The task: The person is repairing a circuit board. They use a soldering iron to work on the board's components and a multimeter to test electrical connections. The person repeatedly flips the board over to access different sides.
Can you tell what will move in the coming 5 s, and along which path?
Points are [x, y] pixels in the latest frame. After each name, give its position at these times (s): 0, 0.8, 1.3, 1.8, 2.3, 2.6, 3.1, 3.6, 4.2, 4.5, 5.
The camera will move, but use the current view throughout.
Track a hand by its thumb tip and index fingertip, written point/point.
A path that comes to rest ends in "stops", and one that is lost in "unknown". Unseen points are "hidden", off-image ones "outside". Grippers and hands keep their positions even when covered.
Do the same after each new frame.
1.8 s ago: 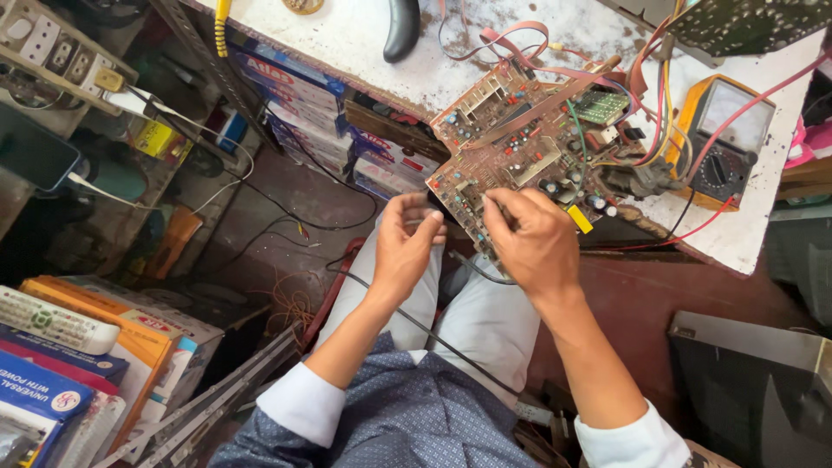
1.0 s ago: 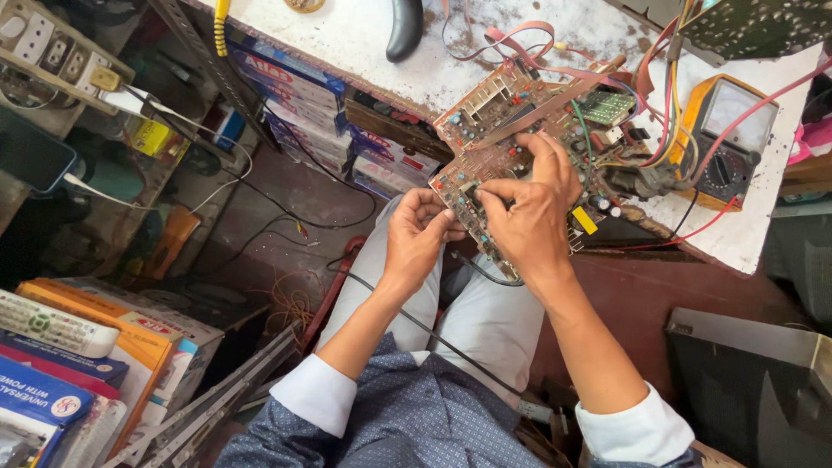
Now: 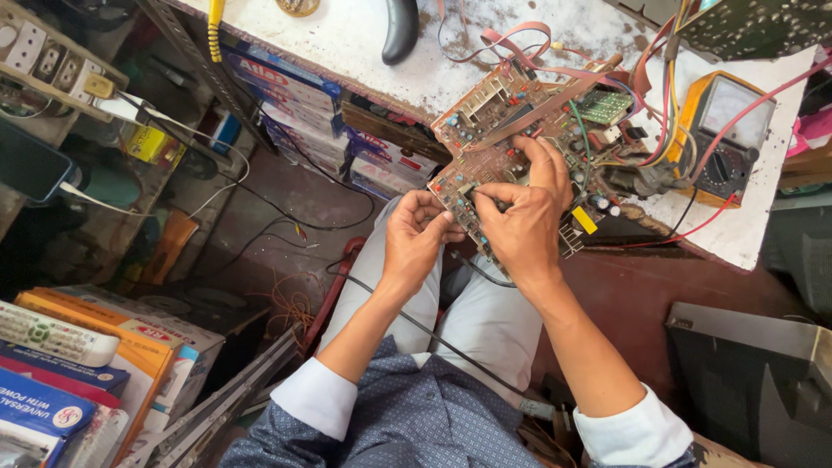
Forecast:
large brown and green circuit board: [529, 162] [529, 159] [526, 158] [527, 151] [525, 148] [524, 145] [527, 140] [529, 138] [531, 140] [527, 139] [522, 144]
small black IC chip: [472, 195] [470, 193] [466, 192] [466, 187] [463, 183] [463, 181] [465, 175] [468, 174] [468, 176] [469, 180] hidden
left hand: [448, 212]/[443, 203] [448, 212]/[443, 201] [446, 211]/[440, 200] [445, 205]/[440, 195] [444, 203]/[439, 194] [443, 202]/[438, 193] [445, 199]/[439, 190] [446, 198]/[441, 190] [446, 200]/[440, 191] [442, 199]/[437, 191] [441, 205]/[433, 189]
right hand: [477, 196]/[479, 187] [476, 194]/[480, 190] [473, 195]/[474, 189] [473, 190]/[474, 186] [469, 187]/[472, 181] [467, 184]/[476, 183] [468, 176]/[477, 175] [473, 178]/[479, 177] [471, 179]/[479, 176] [481, 176]/[482, 167] [470, 213]/[466, 188]

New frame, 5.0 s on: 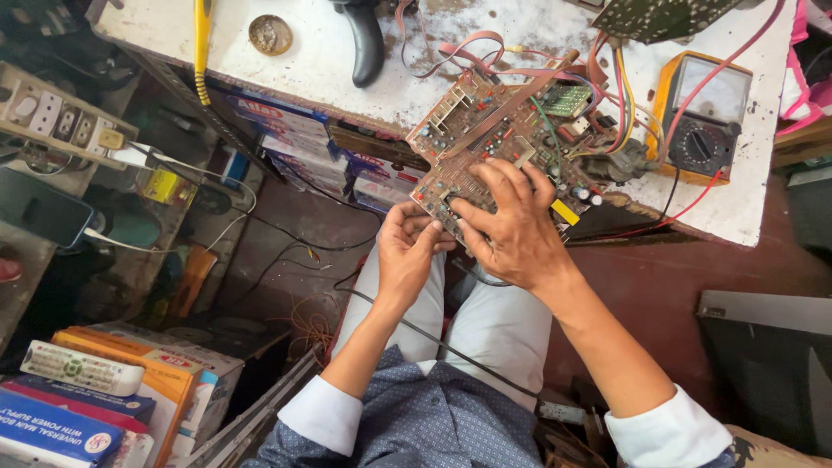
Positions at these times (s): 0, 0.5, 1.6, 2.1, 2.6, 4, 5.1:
large brown and green circuit board: [508, 156] [510, 157] [514, 173] [518, 174] [538, 190] [517, 137] [529, 133]
left hand: [437, 220]/[428, 206] [439, 220]/[430, 207] [508, 244]/[452, 194] [513, 241]/[447, 197] [455, 269]/[491, 254] [495, 200]/[525, 230] [510, 208]/[533, 226]
right hand: [462, 228]/[456, 204] [464, 230]/[457, 204] [593, 227]/[615, 210] [557, 236]/[586, 220] [460, 271]/[539, 251] [530, 253]/[538, 231] [539, 259]/[538, 232]

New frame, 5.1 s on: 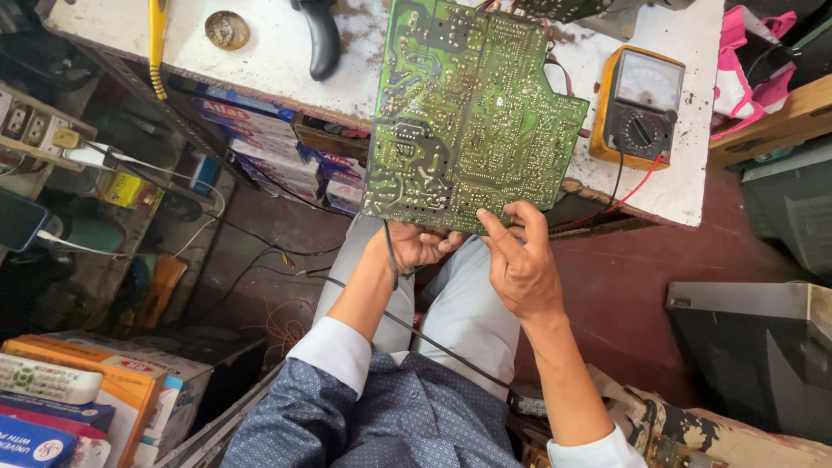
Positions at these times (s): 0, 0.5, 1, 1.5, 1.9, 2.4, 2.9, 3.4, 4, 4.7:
large brown and green circuit board: [468, 120] [466, 123] [470, 159] [495, 169] [522, 210] [453, 158] [439, 136] [429, 130] [428, 129] [425, 124]
left hand: [457, 194]/[479, 210] [446, 192]/[485, 213] [446, 213]/[472, 218] [465, 229]/[485, 231] [436, 257]/[437, 253] [395, 215]/[385, 205] [387, 195]/[372, 155] [380, 199]/[348, 168] [382, 199]/[369, 176] [382, 198]/[370, 178]
right hand: [485, 240]/[480, 213] [488, 244]/[493, 208] [401, 228]/[476, 166] [432, 219]/[467, 144] [539, 293]/[615, 211] [512, 219]/[512, 168] [513, 186]/[521, 172] [388, 167]/[386, 157] [385, 171]/[381, 166] [388, 169]/[378, 159]

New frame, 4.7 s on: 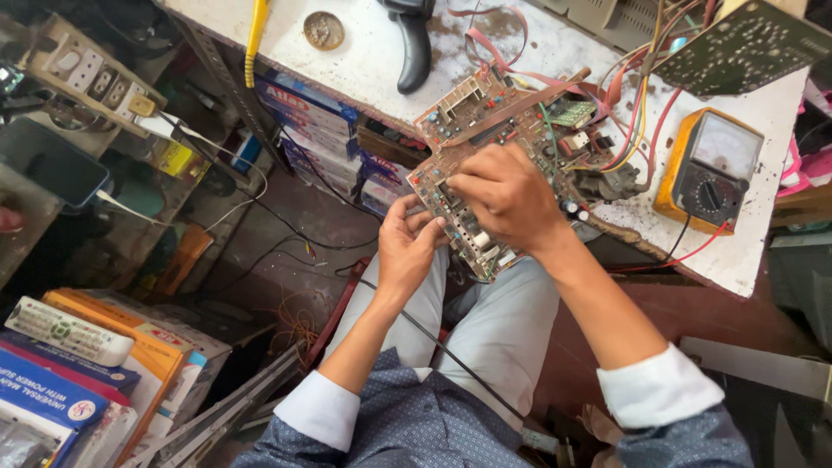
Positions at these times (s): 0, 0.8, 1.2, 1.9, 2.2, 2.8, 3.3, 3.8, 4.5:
small black IC chip: [447, 186] [479, 239] [475, 255] [471, 270] [469, 282] [487, 271] [483, 270] [477, 270] [469, 273]
left hand: [441, 217]/[431, 195] [470, 247]/[473, 235] [462, 255]/[465, 254] [462, 265]/[467, 267] [461, 278]/[463, 285] [465, 279]/[478, 272] [470, 271]/[477, 265] [468, 270]/[475, 268] [462, 273]/[465, 268]
right hand: [462, 195]/[456, 185] [486, 247]/[496, 236] [482, 260]/[485, 252] [481, 271]/[485, 267] [478, 283]/[480, 282] [500, 277]/[507, 267] [492, 275]/[499, 269] [485, 277]/[492, 269] [477, 283]/[484, 274]

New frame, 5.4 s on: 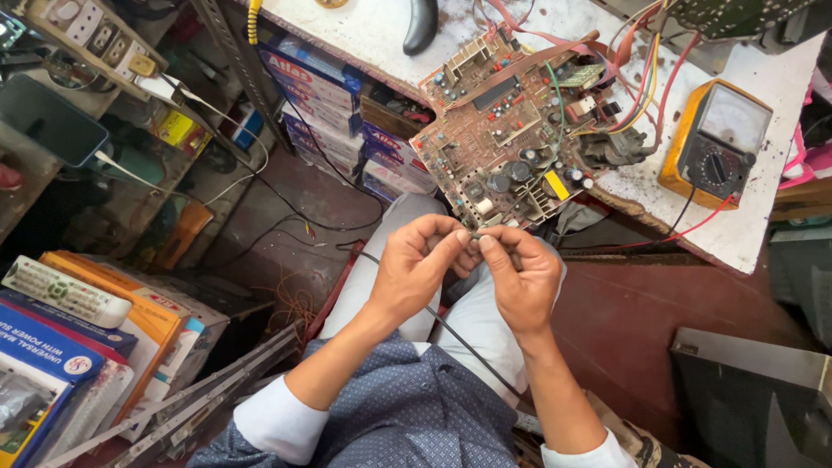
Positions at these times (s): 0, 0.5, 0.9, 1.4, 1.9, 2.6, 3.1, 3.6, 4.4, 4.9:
small black IC chip: [474, 235] [476, 236] [464, 233] [471, 189] [456, 152] [451, 155] stops
left hand: [460, 234]/[467, 237] [464, 234]/[470, 235] [452, 225]/[460, 227] [445, 202]/[443, 186] [441, 195]/[441, 184] [442, 196]/[439, 184] [442, 195]/[439, 183] [443, 196]/[440, 184] stops
right hand: [488, 240]/[484, 232] [486, 241]/[485, 233] [474, 237]/[472, 228] [477, 196]/[481, 184] [465, 163]/[459, 151] stops

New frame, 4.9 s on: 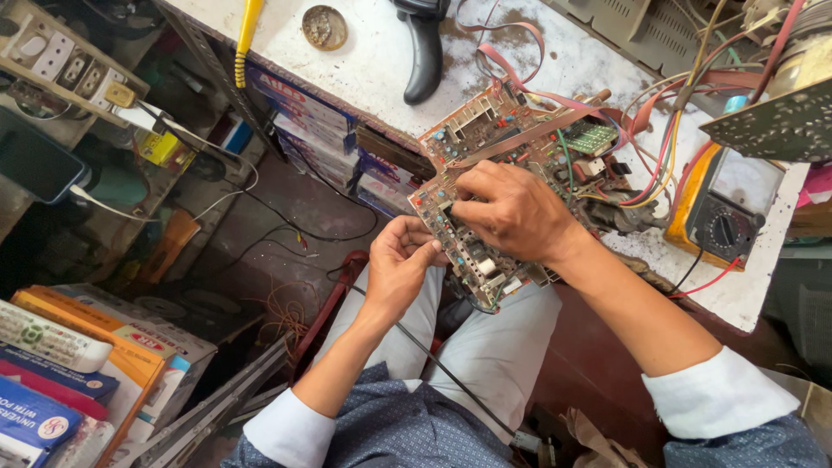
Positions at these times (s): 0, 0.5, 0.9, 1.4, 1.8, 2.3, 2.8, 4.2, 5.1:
small black IC chip: [449, 211] [449, 210] [450, 209] [451, 209] [452, 210] [449, 210] [452, 201] [447, 197] [450, 193]
left hand: [437, 241]/[433, 230] [437, 239]/[433, 228] [438, 240]/[436, 228] [438, 239]/[436, 227] [438, 239]/[435, 227] [437, 238]/[433, 227] [432, 223]/[429, 204] [431, 222]/[430, 208] [456, 243]/[434, 194]
right hand: [465, 220]/[462, 210] [464, 220]/[460, 209] [462, 220]/[461, 206] [462, 218]/[458, 206] [467, 220]/[465, 208] [468, 222]/[463, 214] [469, 212]/[461, 200] [477, 215]/[449, 194] [476, 203]/[457, 189]

